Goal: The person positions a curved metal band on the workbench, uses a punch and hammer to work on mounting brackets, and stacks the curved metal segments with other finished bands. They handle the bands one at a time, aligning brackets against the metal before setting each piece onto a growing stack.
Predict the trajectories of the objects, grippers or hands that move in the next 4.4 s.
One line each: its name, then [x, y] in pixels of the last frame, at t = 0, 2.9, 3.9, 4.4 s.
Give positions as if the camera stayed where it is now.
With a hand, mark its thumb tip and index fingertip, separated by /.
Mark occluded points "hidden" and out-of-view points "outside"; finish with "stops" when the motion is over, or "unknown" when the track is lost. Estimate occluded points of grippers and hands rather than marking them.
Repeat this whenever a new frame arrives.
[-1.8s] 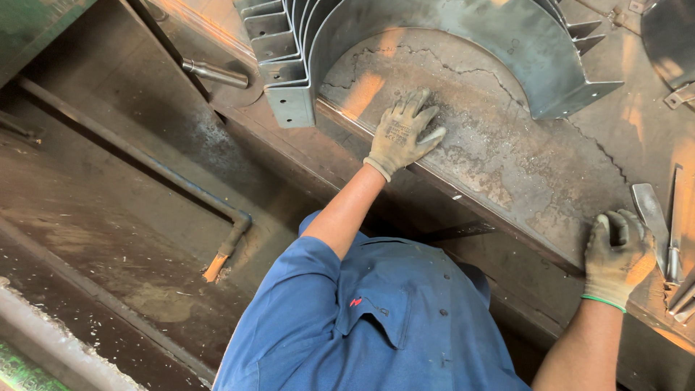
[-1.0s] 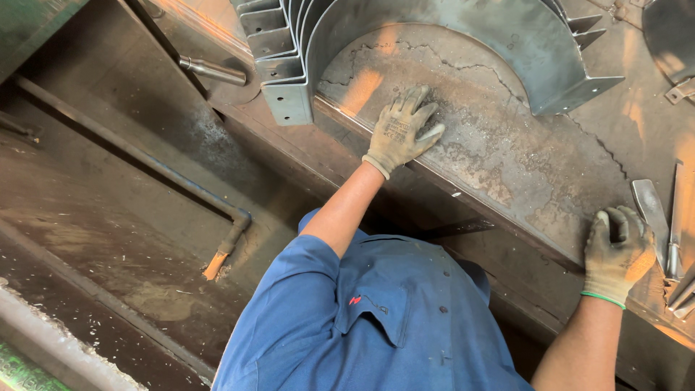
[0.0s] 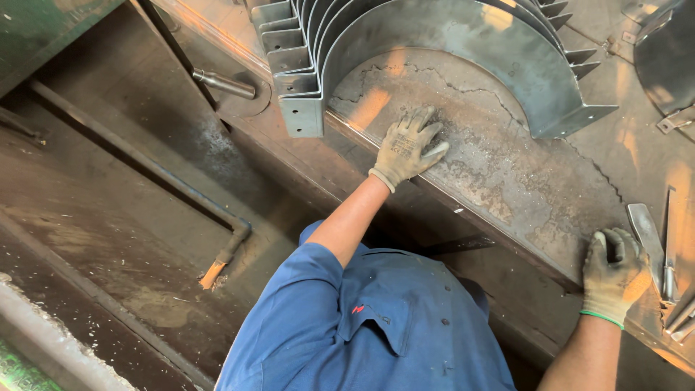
right hand: [598, 245]/[603, 243] outside [589, 242]/[618, 236] [590, 242]/[616, 238]

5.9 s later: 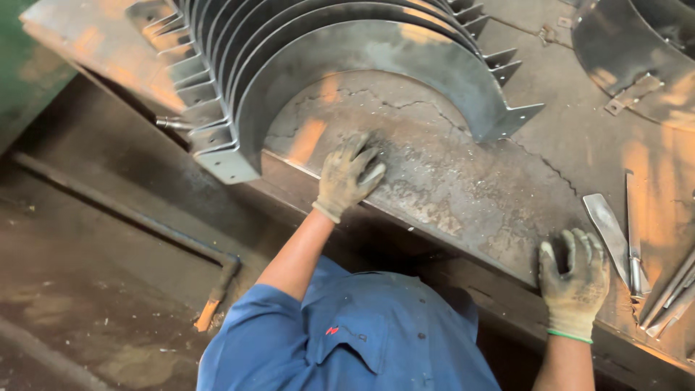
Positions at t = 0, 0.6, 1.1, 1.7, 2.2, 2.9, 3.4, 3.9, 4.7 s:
curved steel band with mounting brackets: [652, 92] [652, 92] [652, 92] [645, 67] [651, 78] [648, 201] [551, 218] [541, 242] [522, 203]
left hand: [381, 172]/[374, 150] [388, 158]/[387, 135] [381, 160]/[378, 133] [381, 166]/[379, 135] [381, 166]/[377, 139] outside [402, 137]/[405, 103] [403, 146]/[404, 134] [374, 158]/[376, 143]
right hand: [545, 247]/[566, 238] [543, 233]/[556, 218] [652, 74]/[684, 62] [642, 56]/[640, 67] [630, 112]/[631, 117] [642, 162]/[661, 164] [550, 212]/[567, 214] [551, 240]/[568, 253] [557, 185]/[544, 199]

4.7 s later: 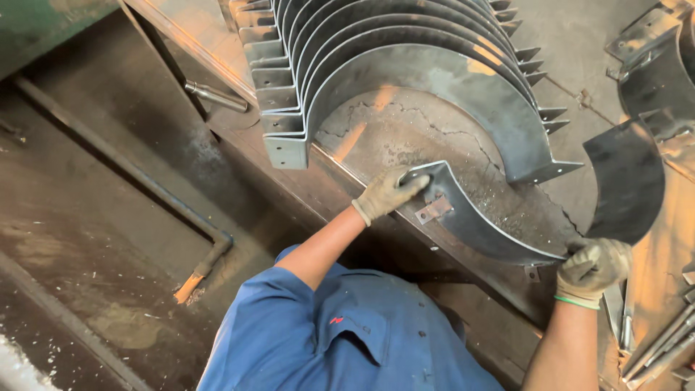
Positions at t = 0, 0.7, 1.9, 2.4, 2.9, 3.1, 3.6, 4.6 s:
curved steel band with mounting brackets: [559, 254] [474, 249] [549, 249] [547, 253] [547, 246] [522, 246] [528, 251] [483, 223]
long flat steel chisel: [628, 315] [628, 315] [628, 315] [610, 290] [582, 269] [570, 259] [494, 235] [481, 200]
left hand: [427, 180]/[429, 166] [401, 178]/[398, 172] [439, 174]/[431, 166] [421, 183]/[415, 181] [414, 182]/[413, 169] [409, 184]/[410, 173] [413, 189]/[415, 177] [423, 186]/[426, 180]
right hand: [594, 245]/[571, 254] [551, 312]/[576, 308] [579, 299]/[604, 307] [616, 322]/[625, 330] unknown

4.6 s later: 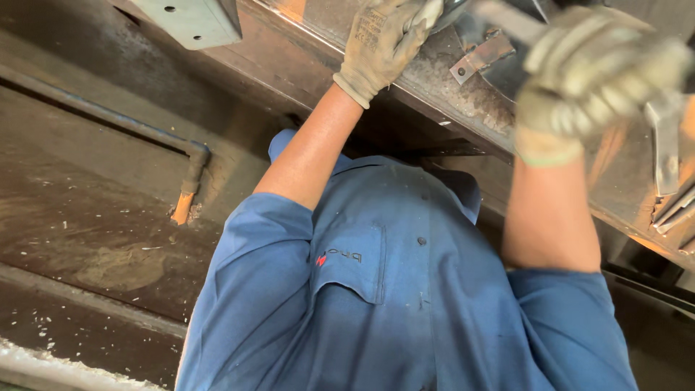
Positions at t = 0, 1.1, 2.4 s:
curved steel band with mounting brackets: [521, 71] [606, 91] [607, 84]
long flat steel chisel: [532, 30] [511, 66] [540, 88]
left hand: [425, 26]/[429, 14] [412, 23]/[416, 11] [395, 21]/[394, 2]
right hand: [642, 80]/[587, 99] [600, 106]/[555, 106] [541, 67]/[519, 76]

